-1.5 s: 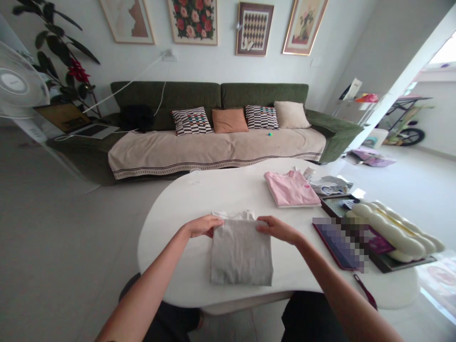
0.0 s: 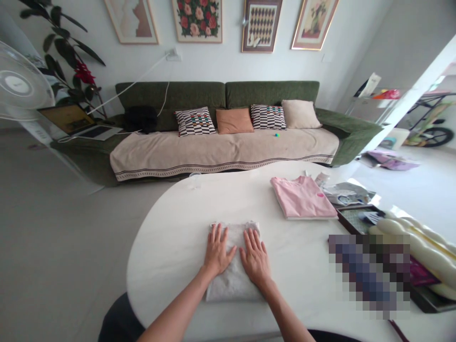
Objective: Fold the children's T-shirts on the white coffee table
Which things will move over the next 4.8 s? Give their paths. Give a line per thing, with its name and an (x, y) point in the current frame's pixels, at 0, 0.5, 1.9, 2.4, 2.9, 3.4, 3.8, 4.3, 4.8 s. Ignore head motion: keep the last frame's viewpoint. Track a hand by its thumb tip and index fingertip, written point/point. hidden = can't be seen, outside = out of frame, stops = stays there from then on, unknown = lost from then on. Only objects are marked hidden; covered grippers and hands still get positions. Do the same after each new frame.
white T-shirt with light blue lettering: (234, 263) (234, 263) (243, 313) (244, 306) (246, 274) (248, 273) (252, 284) (256, 263) (260, 281)
left hand: (235, 248)/(228, 229) (235, 248)/(228, 229) (213, 262)/(209, 254) (214, 260)/(214, 253) (208, 305)/(225, 295) (227, 239)/(225, 227) (223, 270)/(220, 267) (224, 261)/(223, 259) (244, 297)/(243, 292)

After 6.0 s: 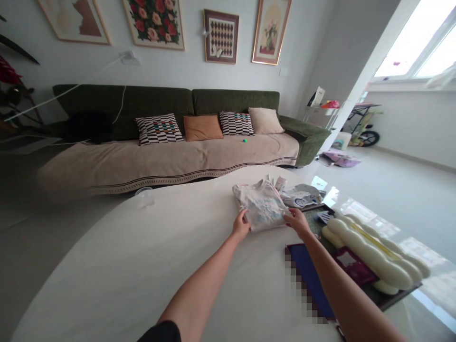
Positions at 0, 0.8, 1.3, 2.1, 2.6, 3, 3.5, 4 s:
white T-shirt with light blue lettering: (262, 204) (261, 207) (260, 206) outside outside outside outside outside
white T-shirt with colourful cartoon print: hidden hidden hidden (162, 263) (126, 281) (40, 333) (42, 327) outside
left hand: (254, 222)/(249, 207) outside outside outside (88, 321)/(91, 309) outside outside (1, 339)/(20, 317)
right hand: (285, 212)/(287, 208) (245, 252)/(246, 235) (270, 216)/(270, 217) (157, 321)/(155, 295) (145, 330)/(150, 294) outside (119, 280)/(121, 267) (63, 333)/(27, 318)

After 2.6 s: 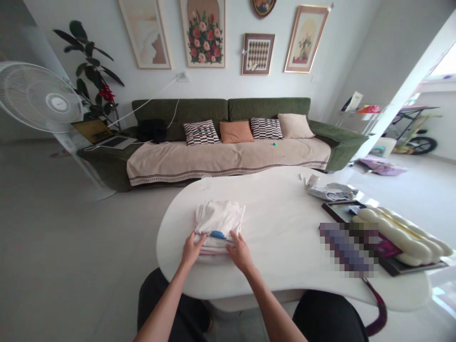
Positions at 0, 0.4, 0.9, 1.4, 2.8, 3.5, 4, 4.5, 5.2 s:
white T-shirt with light blue lettering: (216, 259) (183, 276) (178, 278) stops
folded pink T-shirt: (214, 253) (181, 270) (178, 270) stops
white T-shirt with colourful cartoon print: (220, 219) (189, 232) (186, 232) (199, 235) (280, 229) (268, 235) stops
left hand: (202, 236)/(198, 234) (170, 251)/(166, 249) (180, 261)/(169, 243) (192, 221)/(191, 218) (230, 173)/(222, 174) (247, 265)/(248, 261) unknown
right hand: (231, 248)/(230, 232) (204, 265)/(200, 247) (212, 221)/(211, 216) (224, 218)/(213, 208) unknown

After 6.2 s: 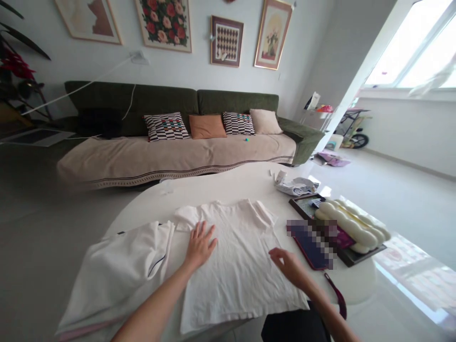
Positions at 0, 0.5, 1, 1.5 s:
white T-shirt with colourful cartoon print: (235, 258) (237, 249) (232, 253) (243, 239)
left hand: (216, 238)/(215, 225) (216, 239)/(215, 224) (215, 238)/(214, 223) (217, 215)/(213, 210)
right hand: (273, 255)/(268, 255) (262, 206)/(263, 209) (237, 231)/(241, 218) (245, 223)/(247, 210)

